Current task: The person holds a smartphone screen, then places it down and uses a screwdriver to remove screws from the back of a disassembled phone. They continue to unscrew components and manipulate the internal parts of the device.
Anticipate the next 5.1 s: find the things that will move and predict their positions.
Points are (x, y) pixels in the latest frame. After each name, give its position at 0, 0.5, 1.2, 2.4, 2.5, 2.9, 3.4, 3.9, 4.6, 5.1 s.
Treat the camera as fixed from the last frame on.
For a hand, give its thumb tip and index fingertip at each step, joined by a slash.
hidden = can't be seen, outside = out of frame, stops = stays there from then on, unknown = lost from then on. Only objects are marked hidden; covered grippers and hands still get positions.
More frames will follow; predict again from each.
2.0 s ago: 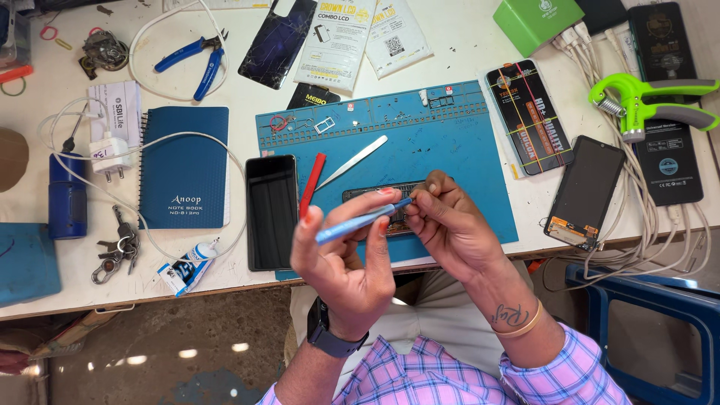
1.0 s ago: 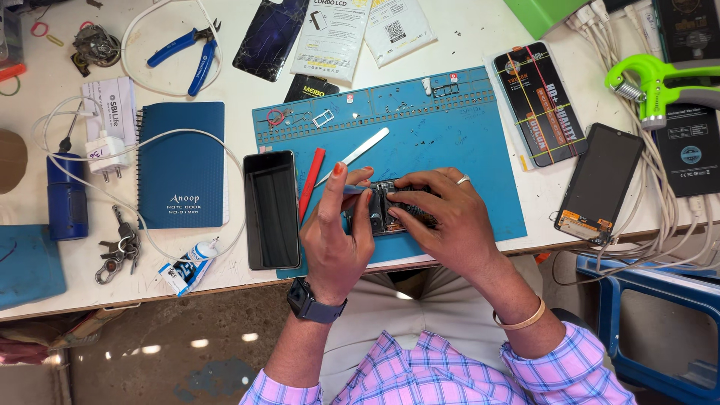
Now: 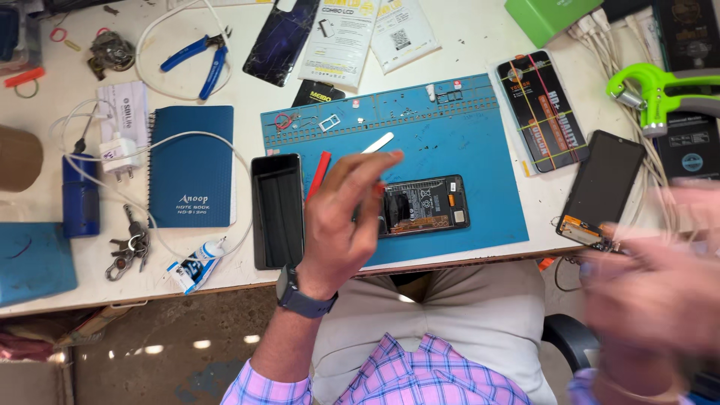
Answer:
light blue precision screwdriver: hidden hidden hidden (323, 217) (325, 212) (345, 244) (352, 240) (339, 212) (329, 208) (331, 209)
left hand: (383, 187)/(392, 152) (387, 186)/(401, 153) (388, 190)/(411, 155) (331, 219)/(307, 183) (333, 219)/(307, 183) (371, 247)/(282, 225) (372, 241)/(290, 212) (360, 216)/(299, 185) (348, 212)/(280, 182) (350, 214)/(288, 183)
right hand: (532, 234)/(544, 212) (396, 212)/(398, 202) (396, 210)/(400, 199) (410, 153)/(417, 151) (410, 167)/(416, 165) (430, 221)/(433, 209) (423, 223)/(429, 207) (403, 218)/(402, 204) stops

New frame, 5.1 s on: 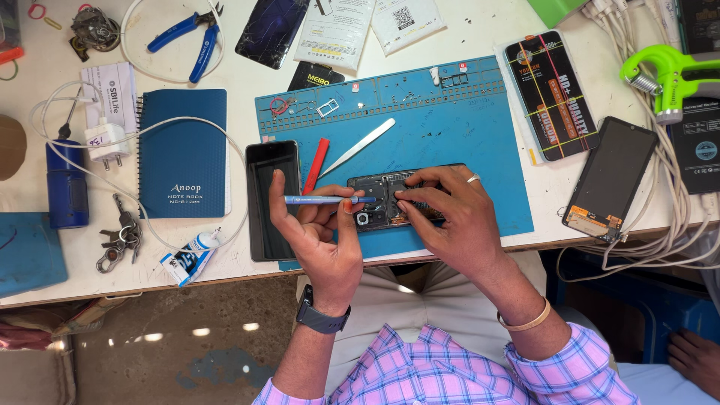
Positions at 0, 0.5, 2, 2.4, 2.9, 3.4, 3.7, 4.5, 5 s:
light blue precision screwdriver: (327, 200) hidden hidden hidden (319, 204) (345, 218) (347, 215) (328, 199) (356, 234)
left hand: (347, 205)/(282, 173) (387, 214)/(416, 185) (392, 192)/(404, 162) (381, 190)/(392, 157) (328, 201)/(309, 174) (365, 219)/(291, 195) (367, 217)/(295, 192) (340, 199)/(261, 168) (372, 233)/(339, 216)
right hand: (405, 205)/(404, 196) (407, 207)/(407, 195) (444, 143)/(441, 132) (425, 140)/(427, 135) (408, 194)/(416, 189) (423, 196)/(432, 186) (423, 196)/(431, 184) (401, 212)/(414, 194) (406, 201)/(404, 193)

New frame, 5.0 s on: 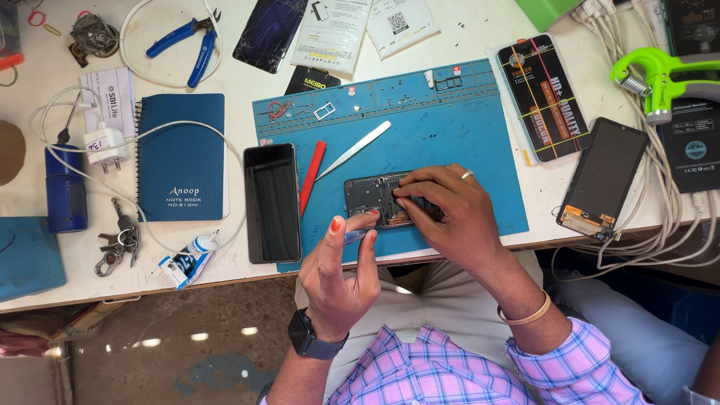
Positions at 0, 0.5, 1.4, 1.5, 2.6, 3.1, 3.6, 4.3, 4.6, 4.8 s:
light blue precision screwdriver: (354, 235) (344, 229) (327, 218) (327, 221) hidden hidden hidden hidden (312, 220) (319, 216)
left hand: (370, 234)/(338, 218) (363, 229)/(308, 201) (342, 219)/(271, 193) (344, 224)/(279, 198) (384, 230)/(399, 201) (387, 227)/(402, 201) (392, 235)/(417, 209) (370, 225)/(374, 189) (319, 219)/(293, 191) (325, 217)/(308, 186)

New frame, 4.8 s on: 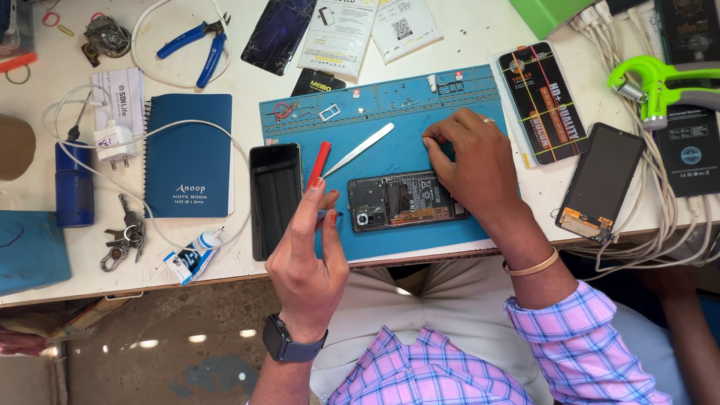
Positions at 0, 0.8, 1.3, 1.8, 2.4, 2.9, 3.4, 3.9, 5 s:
light blue precision screwdriver: (323, 215) (327, 204) (332, 204) (327, 198) (316, 194) (331, 198) (438, 171) (453, 175) hidden
left hand: (329, 217)/(314, 185) (344, 206)/(271, 179) (349, 207)/(280, 180) (343, 199)/(274, 173) (333, 195)/(270, 176) (351, 202)/(285, 178) (446, 183)/(424, 135) (455, 185)/(455, 141) (482, 171)/(522, 136)
right hand: (427, 144)/(430, 137) (399, 191)/(400, 182) (400, 192)/(401, 183) (398, 195)/(401, 186) (401, 210)/(398, 200) (452, 227)/(474, 159) (450, 230)/(473, 158) (453, 229)/(473, 160) (455, 226)/(481, 166)

